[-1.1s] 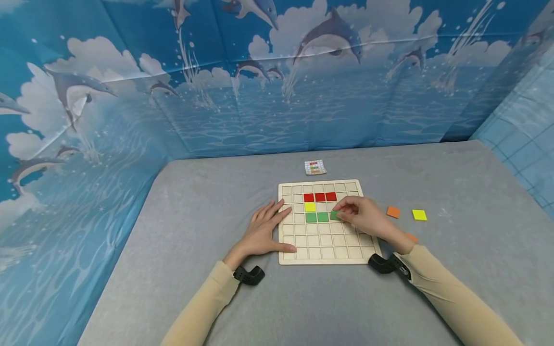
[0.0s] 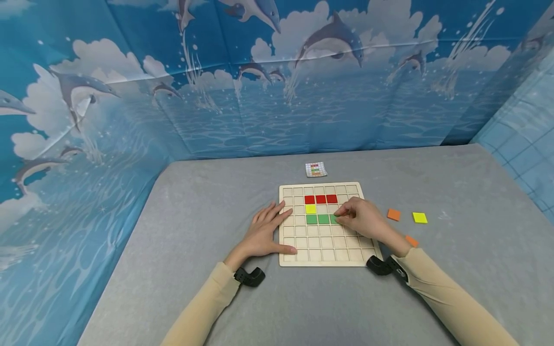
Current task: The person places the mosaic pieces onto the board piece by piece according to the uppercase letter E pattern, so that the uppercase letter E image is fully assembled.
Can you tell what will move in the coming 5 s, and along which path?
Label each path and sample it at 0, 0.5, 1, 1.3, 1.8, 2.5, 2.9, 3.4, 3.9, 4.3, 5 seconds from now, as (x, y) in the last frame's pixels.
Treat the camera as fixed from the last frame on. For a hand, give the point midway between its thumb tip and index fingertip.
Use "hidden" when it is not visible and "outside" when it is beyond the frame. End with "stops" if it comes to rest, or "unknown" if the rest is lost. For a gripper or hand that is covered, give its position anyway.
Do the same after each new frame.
yellow square tile: (420, 217) (420, 217) (420, 217) (420, 216) (423, 219) (377, 219) (333, 225) (314, 228) stops
right hand: (345, 219) (368, 217) (412, 213) (423, 216) (428, 222) (383, 222) (345, 226) (325, 227) (324, 228) (323, 231) (349, 232)

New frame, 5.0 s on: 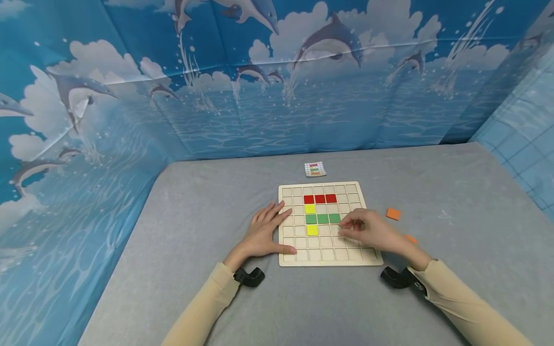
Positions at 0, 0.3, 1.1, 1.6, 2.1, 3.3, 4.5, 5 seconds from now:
orange square tile: (389, 239) (389, 239) (389, 239) (391, 235) (392, 233) (318, 238) (312, 243) (313, 243)
right hand: (348, 232) (367, 234) (385, 236) (391, 234) (394, 234) (327, 241) (324, 245) (337, 241)

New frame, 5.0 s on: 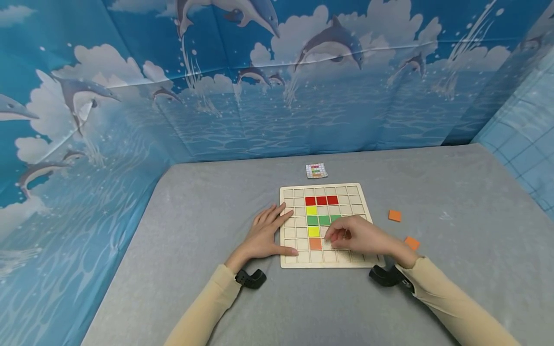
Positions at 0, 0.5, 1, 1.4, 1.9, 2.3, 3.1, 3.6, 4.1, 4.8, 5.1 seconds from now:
orange square tile: (395, 216) (395, 215) (395, 214) (396, 217) (380, 213) (341, 227) (329, 243) stops
right hand: (338, 242) (382, 211) (396, 217) (400, 220) (383, 217) (351, 230) (338, 242) (339, 243) (341, 246) (388, 236) (412, 239)

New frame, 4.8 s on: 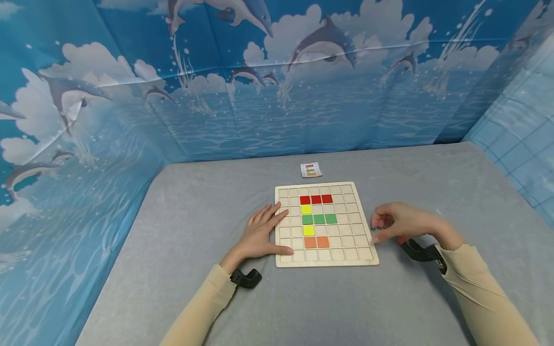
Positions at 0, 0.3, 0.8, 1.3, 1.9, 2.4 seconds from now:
orange square tile: (402, 241) (402, 241) (402, 238) (388, 224) (352, 218) hidden
right hand: (382, 234) (405, 236) (410, 239) (392, 225) (359, 220) unknown

